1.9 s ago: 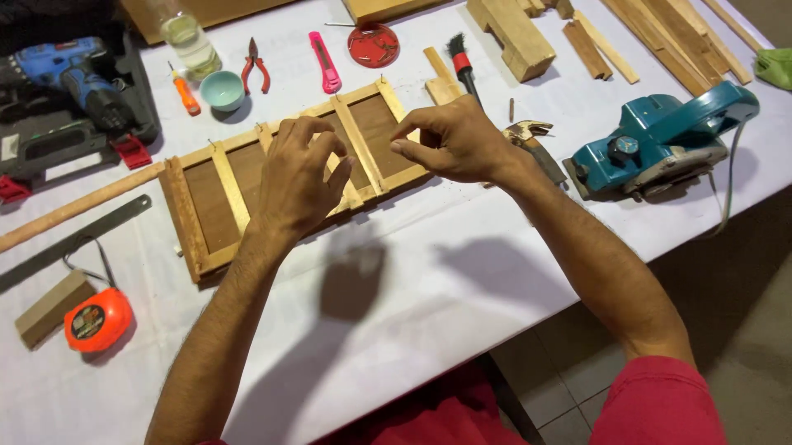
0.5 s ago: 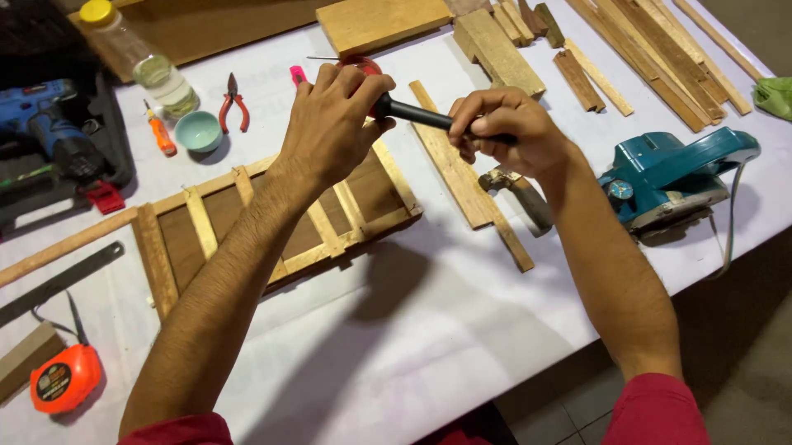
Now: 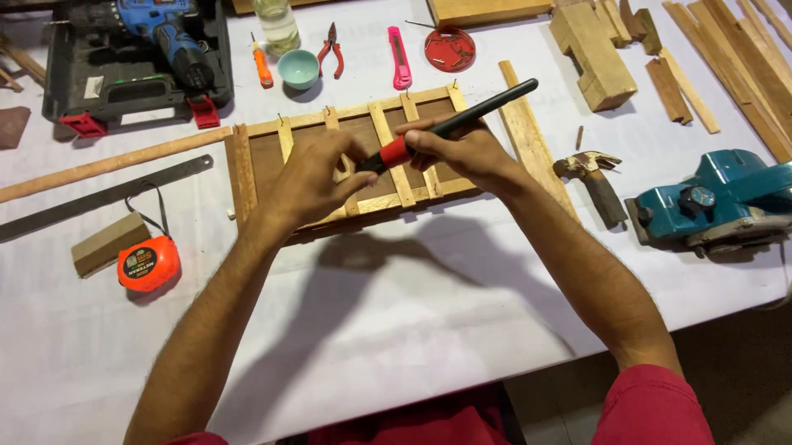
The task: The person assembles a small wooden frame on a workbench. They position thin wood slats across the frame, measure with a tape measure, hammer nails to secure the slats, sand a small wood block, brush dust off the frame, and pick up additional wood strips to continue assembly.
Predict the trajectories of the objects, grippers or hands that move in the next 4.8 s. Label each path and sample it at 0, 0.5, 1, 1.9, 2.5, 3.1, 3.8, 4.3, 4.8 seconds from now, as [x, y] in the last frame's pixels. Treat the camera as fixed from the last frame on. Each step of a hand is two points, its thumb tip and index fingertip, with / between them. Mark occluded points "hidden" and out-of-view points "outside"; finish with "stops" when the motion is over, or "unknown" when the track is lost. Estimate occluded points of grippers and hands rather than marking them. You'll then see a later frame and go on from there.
black brush with red collar: [445, 127] [394, 113] [392, 73] [383, 106] [410, 71] [472, 117] [580, 133] [566, 132] [562, 137]
left hand: [376, 180]/[361, 163] [347, 166]/[338, 165] [340, 116]/[329, 116] [340, 156]/[330, 151] [333, 97]/[320, 97] [388, 85]/[382, 80] [506, 113]/[514, 91] [542, 153]/[546, 109] [547, 166]/[547, 114]
right hand: [415, 133]/[400, 131] [367, 130]/[365, 132] [358, 88]/[359, 84] [354, 122]/[354, 122] [374, 80]/[367, 69] [472, 108]/[445, 91] [585, 122]/[578, 110] [567, 129]/[578, 111] [556, 125]/[567, 112]

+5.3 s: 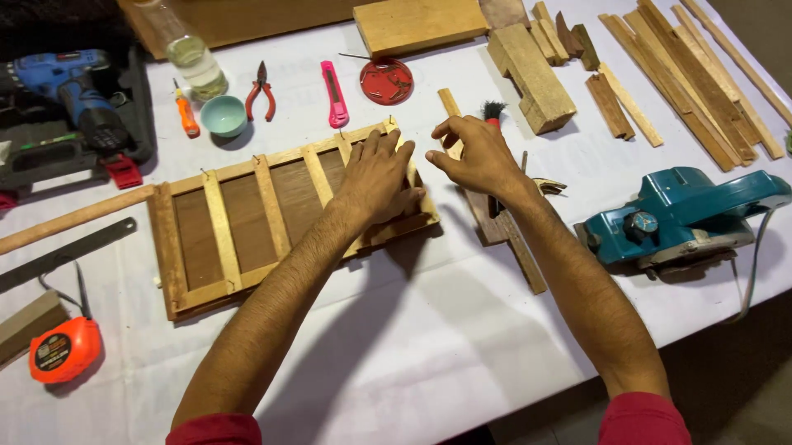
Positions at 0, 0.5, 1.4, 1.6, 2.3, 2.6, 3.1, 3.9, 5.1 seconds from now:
pink utility knife: [334, 94] [334, 94] [332, 63] [329, 83] [266, 135] [273, 130] [269, 136] [280, 135] [262, 233]
left hand: [418, 195]/[409, 144] [348, 166]/[334, 126] [327, 75]/[325, 70] [305, 59]/[318, 44] [227, 119]/[236, 76] [242, 127]/[245, 85] [271, 132]/[262, 101] [278, 129]/[284, 117] [264, 251]/[261, 227]
right hand: [428, 156]/[438, 136] [374, 137]/[381, 119] [340, 91]/[350, 88] [344, 110]/[345, 108] [300, 171]/[280, 154] [308, 148]/[296, 153] [301, 147]/[300, 157] [304, 156]/[301, 159] [298, 288]/[287, 223]

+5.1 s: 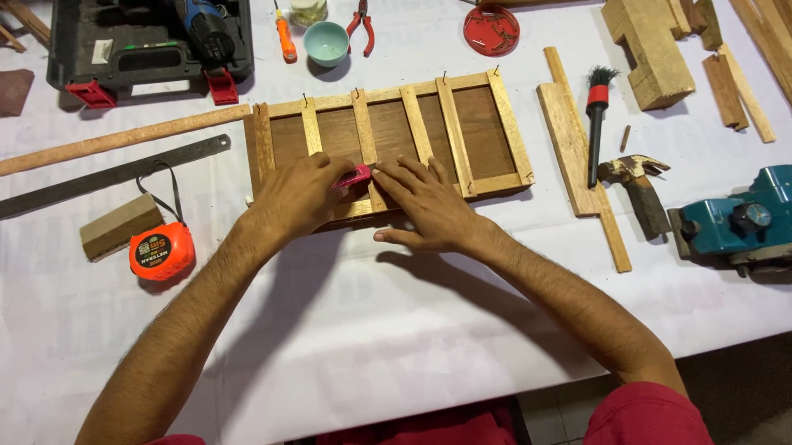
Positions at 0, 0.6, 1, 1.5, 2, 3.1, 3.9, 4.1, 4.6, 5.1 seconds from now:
pink utility knife: [346, 179] [348, 161] [346, 152] [350, 141] [349, 129] [345, 195] [344, 159] [345, 152] [349, 135] [340, 127]
left hand: [350, 198]/[348, 172] [347, 179]/[347, 159] [345, 170]/[344, 152] [347, 160]/[347, 141] [349, 148]/[349, 126] [346, 218]/[346, 188] [349, 178]/[345, 157] [348, 173]/[346, 150] [351, 155]/[348, 134] [344, 153]/[346, 108]
right hand: [378, 241]/[375, 172] [375, 231]/[378, 161] [374, 225]/[377, 154] [377, 216]/[378, 142] [374, 203]/[379, 131] [380, 259]/[377, 186] [375, 228]/[377, 156] [374, 219]/[377, 150] [376, 199]/[377, 132] [400, 136]/[405, 121]

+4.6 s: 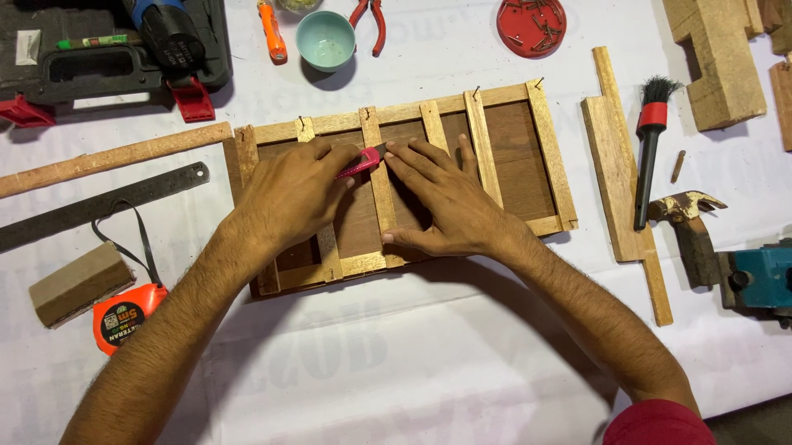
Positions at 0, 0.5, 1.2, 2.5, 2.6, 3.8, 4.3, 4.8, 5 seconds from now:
pink utility knife: [354, 166] [347, 161] [470, 231] [456, 77] [444, 57] [419, 0] outside stops
claw hammer: [692, 234] [692, 234] [692, 234] [692, 234] [692, 234] [692, 234] [692, 234] [706, 208] [693, 198]
left hand: [355, 187]/[351, 155] [349, 207]/[352, 148] [503, 354]/[551, 314] [456, 126]/[465, 40] [446, 96]/[439, 18] outside [577, 52]/[580, 3] [688, 209]/[681, 180] [677, 201]/[658, 183]
right hand: [387, 243]/[389, 154] [425, 182]/[429, 150] [627, 249]/[604, 241] [474, 55]/[469, 59] [454, 27]/[450, 30] outside [576, 106]/[599, 65] [715, 235]/[771, 198] [703, 232]/[740, 201]

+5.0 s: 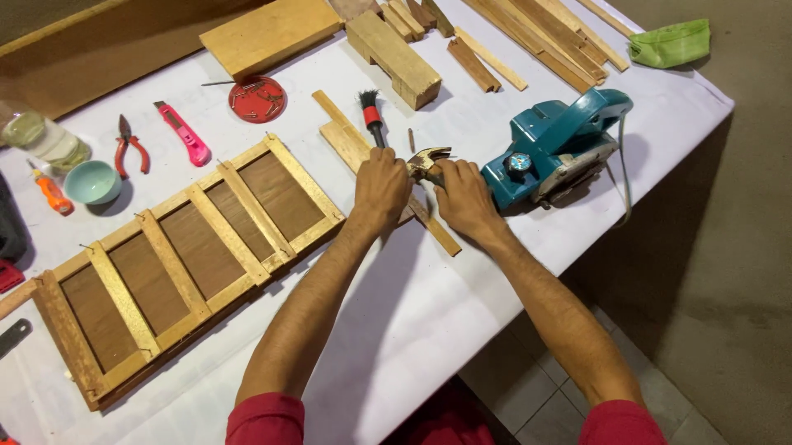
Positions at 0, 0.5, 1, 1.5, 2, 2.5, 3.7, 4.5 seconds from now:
claw hammer: [434, 172] [384, 162] [234, 185] [199, 180] [205, 167] [175, 171] [104, 171] [199, 150]
left hand: [409, 181]/[392, 176] [340, 193]/[310, 177] [154, 258]/[118, 235] [137, 251]/[116, 236] [153, 269]/[128, 243] [168, 277]/[126, 246] [173, 279]/[130, 246] [174, 280]/[126, 247]
right hand: [436, 192]/[439, 162] [363, 200]/[365, 184] [189, 244]/[201, 225] [141, 216]/[157, 209] [148, 187]/[167, 183] [127, 195]/[142, 178] [34, 197]/[31, 170] [156, 180]/[165, 153]

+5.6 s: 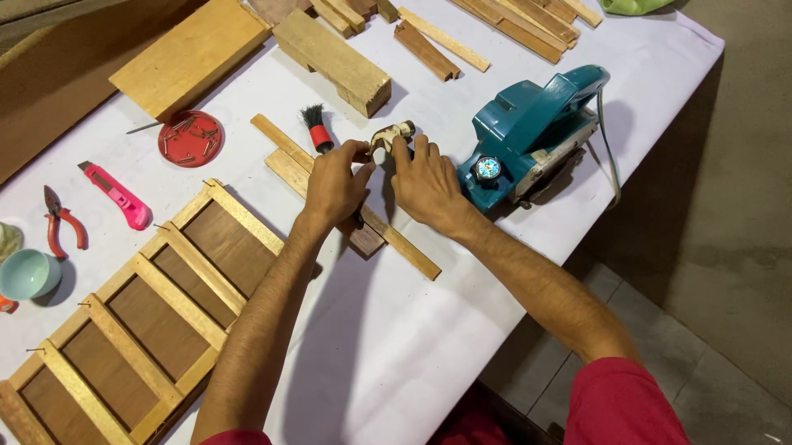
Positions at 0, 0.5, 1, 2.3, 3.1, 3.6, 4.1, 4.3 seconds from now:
left hand: [373, 165]/[366, 149] [358, 181]/[349, 163] [189, 283]/[186, 267] [148, 401]/[99, 365] [139, 415]/[91, 372] outside outside outside
right hand: [400, 175]/[404, 146] [390, 180]/[393, 155] [232, 260]/[229, 235] [114, 371]/[105, 351] [104, 377]/[94, 360] outside outside outside

